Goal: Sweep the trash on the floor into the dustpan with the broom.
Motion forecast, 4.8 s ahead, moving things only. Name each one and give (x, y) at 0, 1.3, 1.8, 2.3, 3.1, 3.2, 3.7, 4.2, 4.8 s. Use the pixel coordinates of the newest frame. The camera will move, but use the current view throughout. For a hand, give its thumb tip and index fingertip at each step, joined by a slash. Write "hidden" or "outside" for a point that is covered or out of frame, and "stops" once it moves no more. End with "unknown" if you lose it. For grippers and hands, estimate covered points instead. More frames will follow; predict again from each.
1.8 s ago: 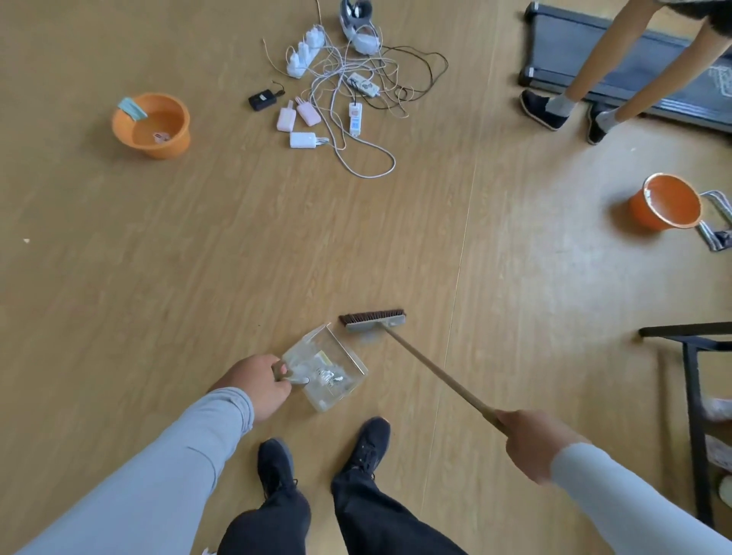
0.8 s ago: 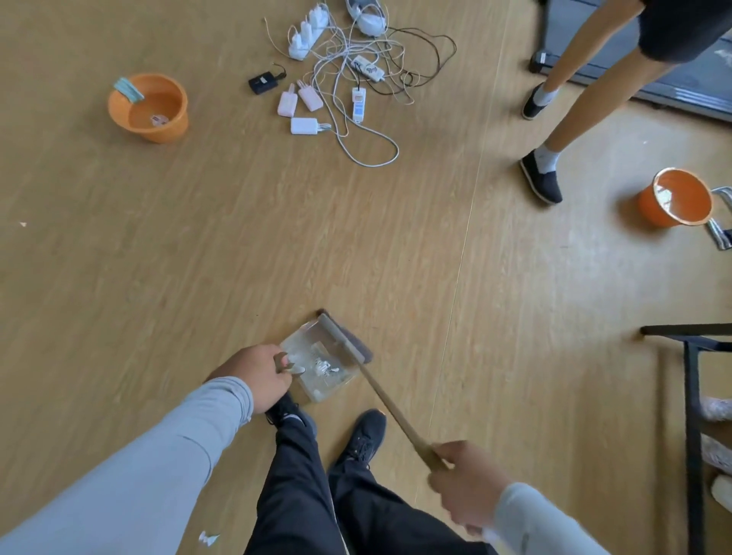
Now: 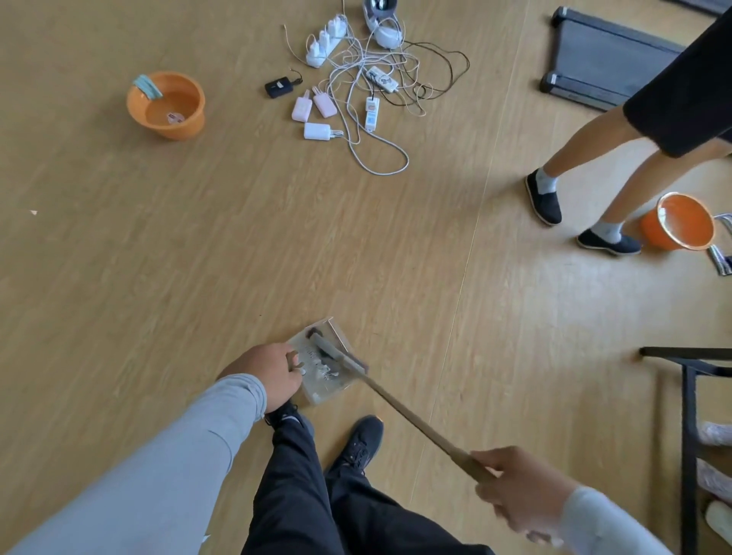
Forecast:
long-handled broom: (400, 407) (405, 449) (449, 413) (401, 511) outside outside (317, 501) (258, 517) (237, 355)
clear plastic dustpan: (323, 363) (320, 387) (292, 432) (276, 439) (232, 475) (230, 472) (209, 480) (162, 487) (120, 471)
left hand: (296, 365)/(293, 361) (293, 384)/(289, 382) (246, 444)/(248, 446) (245, 446)/(242, 448) (172, 484)/(180, 480) (182, 483)/(188, 477) (131, 501)/(136, 499) (135, 499)/(138, 500) (58, 521)/(59, 520)
right hand: (485, 498)/(465, 476) (485, 540)/(465, 502) (484, 506)/(474, 480) outside outside outside outside outside (286, 408)/(284, 390)

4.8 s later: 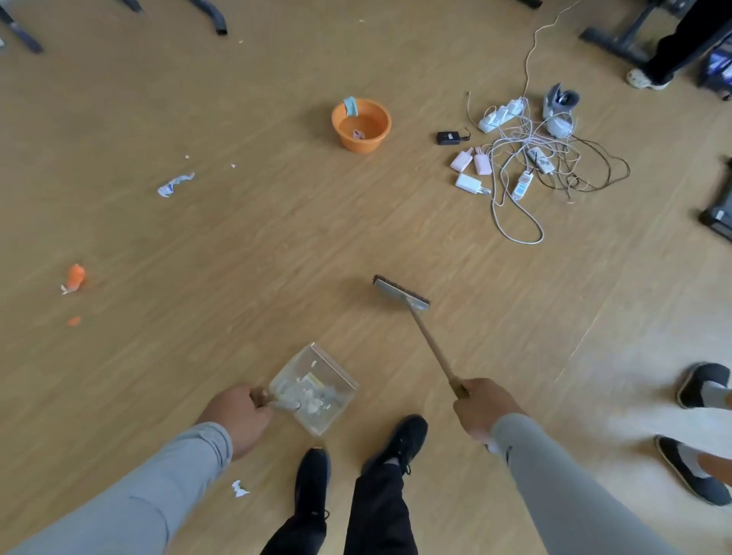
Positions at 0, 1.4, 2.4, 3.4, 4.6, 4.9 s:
long-handled broom: (431, 340) (400, 309) (360, 351) (473, 369) (566, 362) (575, 346)
clear plastic dustpan: (313, 389) (268, 368) (261, 381) (336, 361) (426, 328) (457, 306)
left hand: (267, 405)/(263, 404) (243, 391)/(245, 393) (239, 387)/(238, 393) (303, 372)/(305, 375) (393, 316)/(392, 317) (425, 300)/(423, 304)
right hand: (469, 403)/(457, 387) (429, 344)/(430, 346) (415, 401)/(406, 387) (509, 440)/(500, 440) (597, 441)/(592, 418) (587, 401)/(571, 399)

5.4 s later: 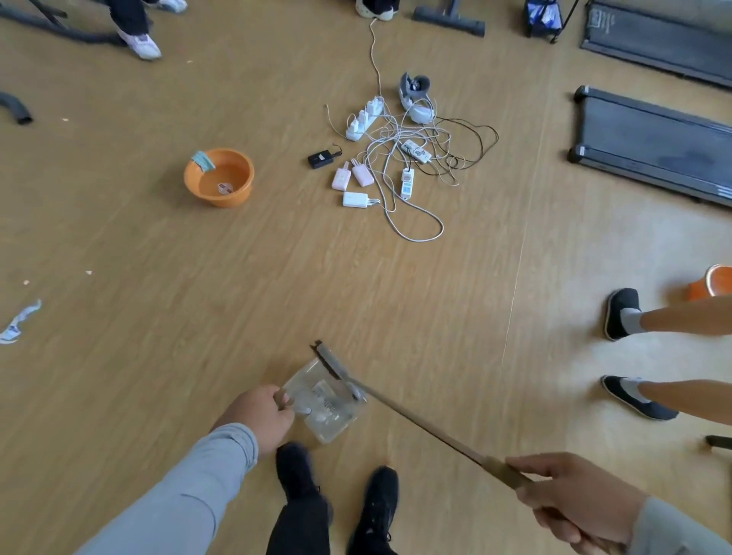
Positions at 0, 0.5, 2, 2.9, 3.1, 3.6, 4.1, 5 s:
long-handled broom: (421, 421) (366, 278) outside outside outside outside outside outside
clear plastic dustpan: (324, 399) (274, 324) outside outside outside outside outside outside
left hand: (286, 402)/(284, 415) (246, 330)/(246, 330) outside unknown
right hand: (529, 501)/(505, 475) (400, 319)/(390, 317) outside outside outside outside outside outside

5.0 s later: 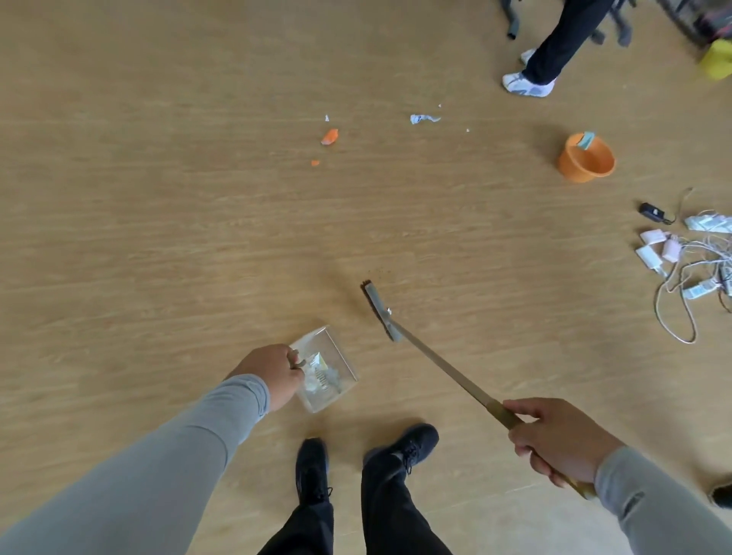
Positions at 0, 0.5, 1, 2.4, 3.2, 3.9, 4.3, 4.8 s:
long-handled broom: (452, 371) (478, 322) (478, 340) (505, 359) (528, 311) (535, 236) (460, 182) (406, 123)
clear plastic dustpan: (321, 370) (386, 330) (389, 321) (355, 359) (396, 303) (426, 221) (350, 172) (284, 110)
left hand: (296, 365)/(297, 358) (365, 314)/(363, 317) (368, 306)/(364, 310) (300, 339)/(294, 341) (333, 280)/(331, 278) (355, 200)/(347, 201) (283, 156)/(282, 158) (234, 104)/(232, 109)
right hand: (521, 439)/(502, 404) (514, 369)/(501, 362) (570, 396)/(541, 376) (550, 467)/(553, 490) (565, 374)/(569, 391) (569, 289)/(577, 300) (497, 229)/(508, 236) (441, 160)/(446, 164)

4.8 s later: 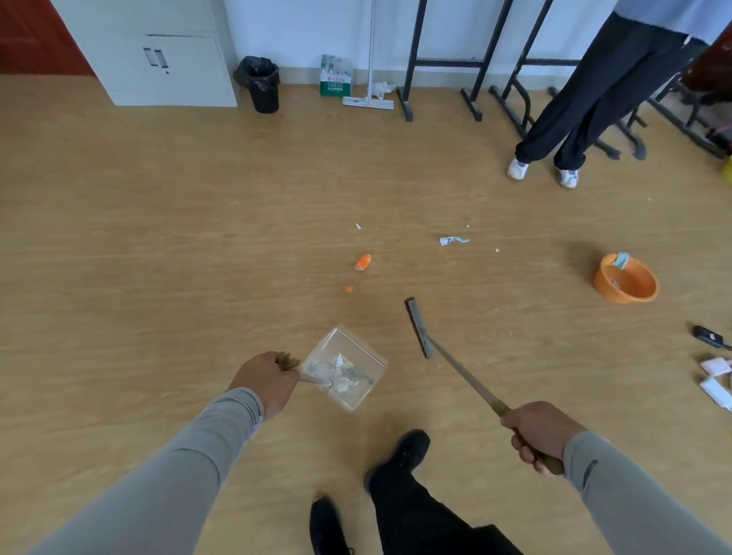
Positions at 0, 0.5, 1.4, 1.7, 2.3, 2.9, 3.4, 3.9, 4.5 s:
long-handled broom: (468, 377) (458, 292) (385, 237) (375, 230) (349, 235) (344, 243) (374, 219) (404, 193) (393, 191)
clear plastic dustpan: (343, 368) (357, 294) (297, 237) (301, 241) (298, 240) (299, 243) (297, 239) (331, 204) (339, 197)
small orange scrap: (348, 288) (348, 288) (348, 288) (348, 288) (302, 225) hidden hidden (326, 203) hidden
large orange scrap: (363, 262) (363, 262) (363, 262) (363, 262) (363, 262) (363, 262) (363, 262) (363, 262) (349, 180)
left hand: (295, 369)/(293, 373) (303, 295)/(300, 295) (272, 234)/(269, 237) (279, 238)/(278, 241) (280, 236)/(281, 240) (282, 240)/(281, 244) (272, 231)/(273, 236) (308, 200)/(307, 202) (321, 189)/(317, 192)
right hand: (510, 429)/(518, 443) (489, 320)/(491, 329) (410, 253)/(406, 262) (398, 245)/(396, 249) (384, 242)/(377, 249) (384, 247)/(376, 254) (410, 229)/(407, 232) (426, 207)/(420, 212) (421, 196)/(413, 204)

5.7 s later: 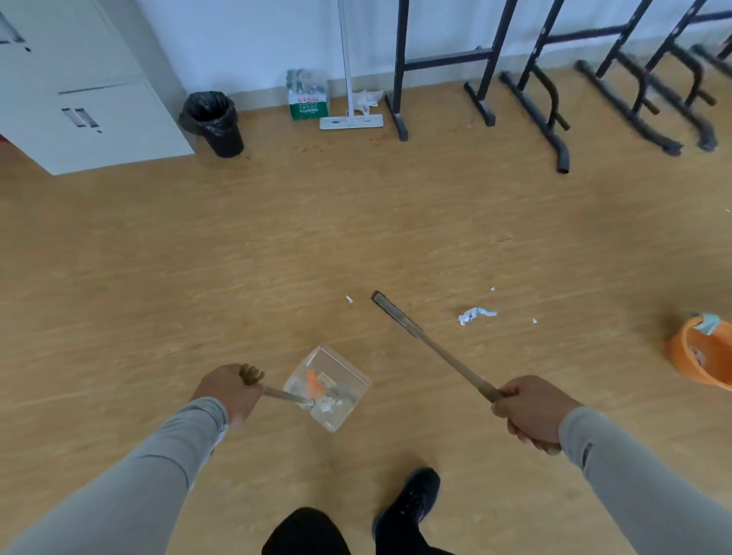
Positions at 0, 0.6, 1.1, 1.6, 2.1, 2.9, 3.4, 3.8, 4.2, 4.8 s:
long-handled broom: (457, 365) (387, 295) (355, 254) (332, 278) (331, 285) (511, 320) (588, 318) (553, 307) (552, 306) (539, 292)
clear plastic dustpan: (327, 388) (288, 304) (282, 283) (282, 280) (281, 280) (401, 270) (471, 278) (473, 273) (468, 267) (461, 258)
large orange scrap: (313, 383) (305, 327) (305, 329) (305, 330) (305, 330) (382, 311) (422, 315) (423, 315) (422, 314) (419, 311)
small white paper strip: (349, 299) (349, 299) (349, 299) (292, 258) hidden hidden hidden hidden hidden hidden
long crumpled bluish-white paper: (476, 314) (476, 314) (476, 314) (476, 314) (476, 314) (476, 314) (476, 314) (510, 258) (474, 255) (459, 249)
left hand: (260, 383)/(255, 386) (237, 290)/(230, 294) (250, 279)/(245, 278) (256, 276)/(255, 276) (255, 277)/(255, 276) (363, 257)/(361, 255) (438, 261)/(433, 259) (451, 255)/(447, 255) (451, 254)/(447, 256) (443, 252)/(442, 253)
right hand: (501, 409)/(499, 417) (425, 339)/(419, 328) (375, 284)/(369, 279) (368, 301)/(356, 305) (362, 314)/(349, 318) (524, 375)/(515, 377) (608, 367)/(599, 355) (571, 347)/(556, 347) (601, 349)/(592, 341) (592, 335)/(584, 326)

